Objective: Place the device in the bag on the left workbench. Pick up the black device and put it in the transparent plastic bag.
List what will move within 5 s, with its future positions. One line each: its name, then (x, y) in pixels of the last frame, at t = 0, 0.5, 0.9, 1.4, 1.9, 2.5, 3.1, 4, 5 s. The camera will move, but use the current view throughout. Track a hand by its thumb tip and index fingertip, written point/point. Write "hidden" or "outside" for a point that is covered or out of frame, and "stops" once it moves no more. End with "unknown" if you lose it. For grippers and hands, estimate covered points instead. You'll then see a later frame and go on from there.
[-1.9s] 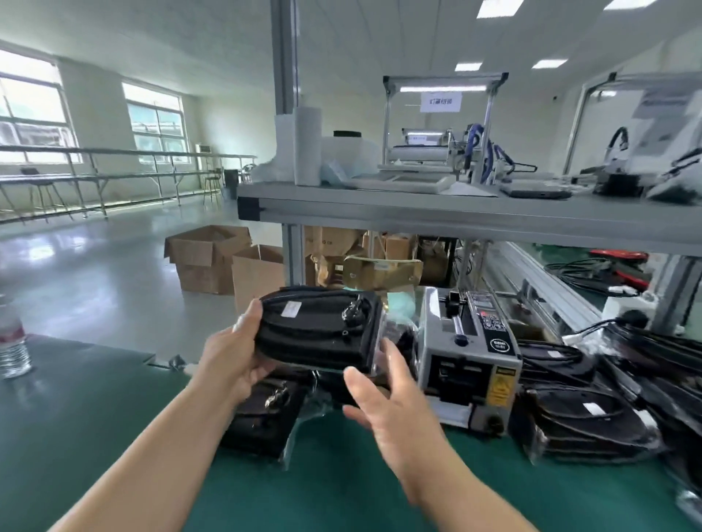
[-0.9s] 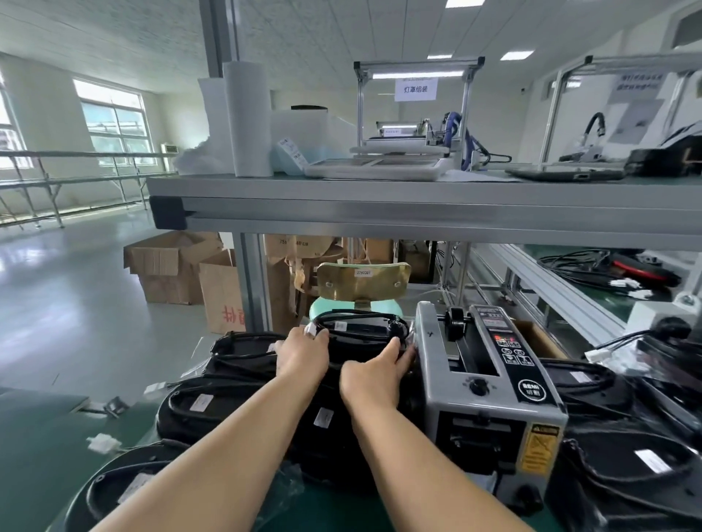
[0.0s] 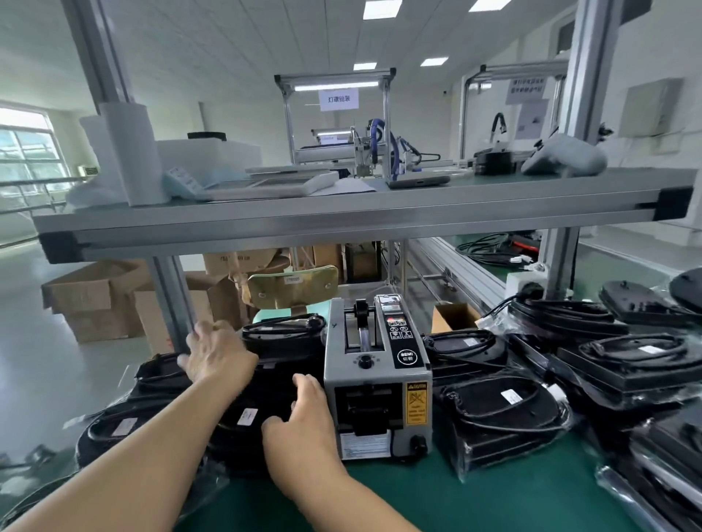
black device with cable and white connector in clear plastic: (502, 415) (502, 415) (502, 415) (502, 415) (497, 406) outside outside outside outside
left hand: (243, 362)/(226, 337) (273, 358)/(280, 335) (283, 377)/(280, 325) (555, 468)/(525, 388) (493, 443)/(488, 399) outside outside (362, 421)/(368, 430) (541, 528)/outside
right hand: (274, 414)/(295, 365) (274, 433)/(285, 381) (298, 438)/(306, 383) (559, 492)/(555, 430) (601, 521)/(600, 465) outside/(552, 515) outside/(508, 528) outside/(552, 530) outside/(514, 518)

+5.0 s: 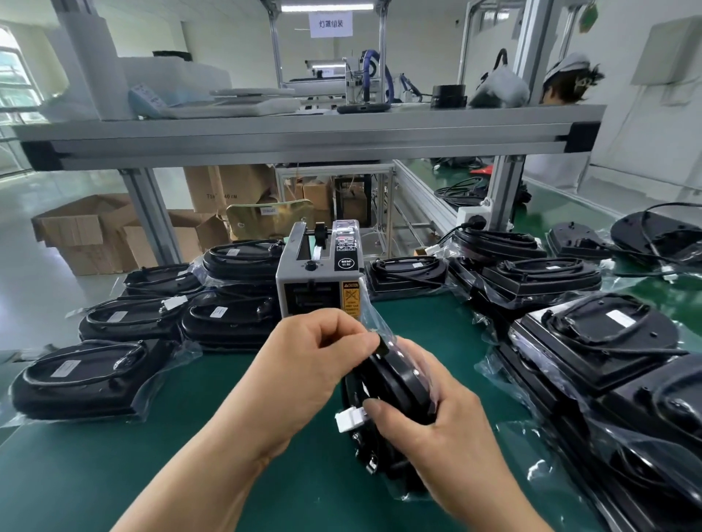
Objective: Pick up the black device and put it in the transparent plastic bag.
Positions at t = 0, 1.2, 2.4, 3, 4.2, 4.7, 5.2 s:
black device with cable and white connector in clear plastic: (393, 411) (388, 416) (372, 397) (377, 398) (385, 402) (379, 408) (380, 413)
left hand: (378, 333)/(376, 355) (375, 350)/(366, 352) (388, 363)/(347, 312) (440, 462)/(401, 369) (309, 298)/(305, 299) (404, 380)/(400, 393) (397, 384)/(390, 394)
right hand: (367, 419)/(378, 343) (361, 425)/(375, 343) (353, 414)/(365, 337) (388, 447)/(396, 381) (408, 438)/(407, 383) (402, 433)/(399, 384) (416, 402)/(395, 382)

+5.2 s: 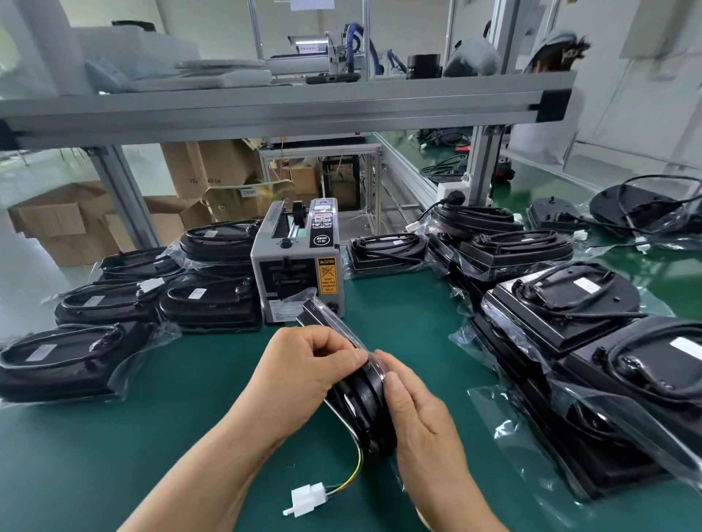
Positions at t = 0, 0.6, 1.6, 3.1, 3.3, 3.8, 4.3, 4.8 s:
black device with cable and white connector in clear plastic: (349, 381) (351, 377) (350, 376) (351, 379) (362, 388) (358, 378) stops
left hand: (365, 353)/(359, 363) (365, 350)/(353, 364) (370, 354)/(352, 353) (320, 324)/(311, 331) (316, 304)/(313, 294) (321, 280)/(321, 286) (284, 280)/(285, 288) (288, 273)/(281, 276)
right hand: (383, 369)/(366, 352) (388, 375)/(368, 353) (387, 376)/(368, 353) (305, 318)/(324, 323) (306, 325)/(313, 326) (333, 298)/(341, 330) (352, 302)/(358, 329) (349, 302)/(355, 330)

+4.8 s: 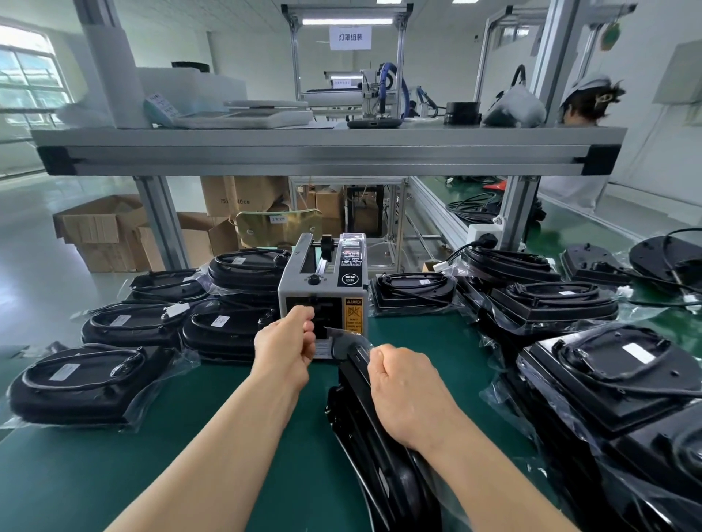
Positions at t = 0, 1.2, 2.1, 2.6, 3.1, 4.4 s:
black device with cable and white connector in clear plastic: (382, 439) (382, 451) (383, 451) (381, 453) (374, 404) (401, 415)
left hand: (314, 311)/(307, 314) (360, 350)/(348, 362) (369, 360)/(358, 356) (349, 350)/(354, 353) (350, 347)/(365, 339) (318, 314)/(313, 319)
right hand: (377, 351)/(383, 384) (371, 342)/(372, 380) (372, 346)/(370, 377) (331, 361)/(364, 390) (363, 400)/(369, 349) (455, 358)/(419, 334)

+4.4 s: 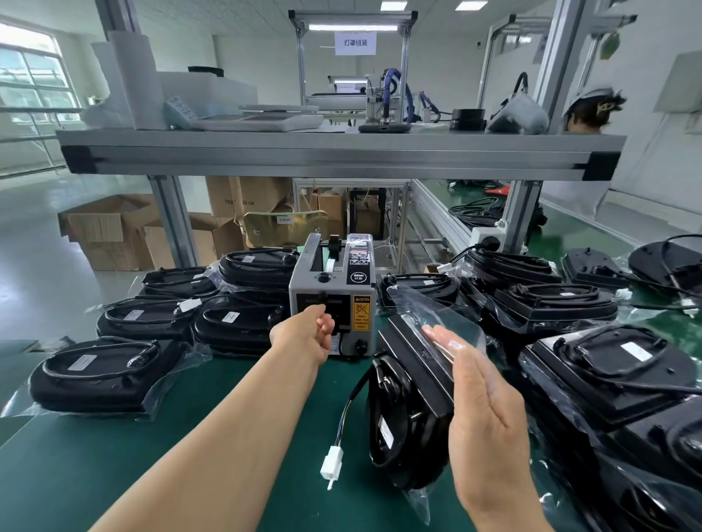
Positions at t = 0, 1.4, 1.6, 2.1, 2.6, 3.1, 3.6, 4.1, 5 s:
black device with cable and white connector in clear plastic: (411, 403) (403, 416) (403, 417) (402, 417) (402, 416) (403, 415) (401, 414) (388, 389) (385, 420)
left hand: (327, 311)/(322, 316) (409, 357)/(401, 368) (408, 357)/(401, 370) (413, 362)/(400, 367) (415, 365)/(384, 344) (409, 357)/(390, 347) (412, 356)/(378, 356) (410, 360)/(378, 321) (403, 453)/(396, 377)
right hand: (462, 350)/(428, 327) (460, 364)/(413, 347) (459, 360)/(413, 343) (455, 361)/(412, 343) (455, 364)/(412, 343) (462, 367)/(415, 350) (451, 379)/(415, 344) (440, 381)/(409, 339) (383, 410)/(411, 350)

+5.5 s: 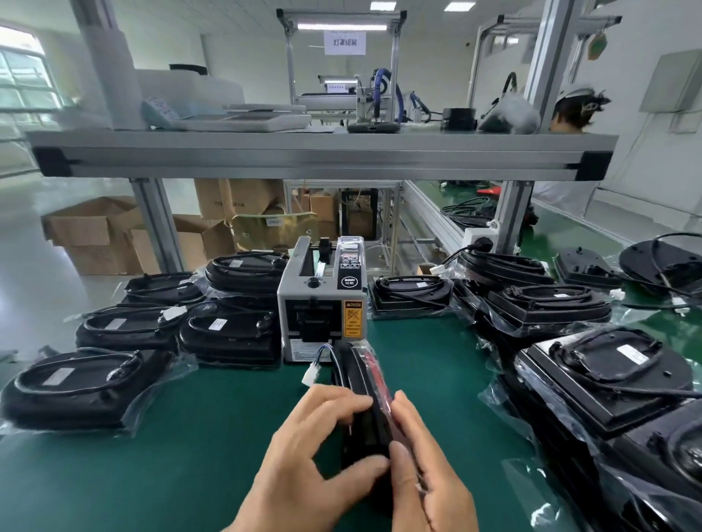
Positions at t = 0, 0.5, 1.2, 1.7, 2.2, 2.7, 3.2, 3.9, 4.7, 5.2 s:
left hand: (380, 457)/(380, 408) (312, 322)/(316, 330) (315, 321)/(309, 324) (400, 411)/(393, 423) (400, 410)/(399, 420) (401, 411)/(394, 424) (400, 406)/(375, 402) (392, 417)/(382, 401) (393, 419)/(373, 404) (306, 321)/(307, 329)
right hand: (383, 435)/(381, 401) (401, 436)/(390, 393) (403, 433)/(391, 395) (403, 429)/(398, 392) (410, 423)/(398, 390) (411, 421)/(401, 387) (410, 422)/(394, 390) (400, 423)/(396, 387) (373, 339)/(385, 356) (379, 334)/(390, 351)

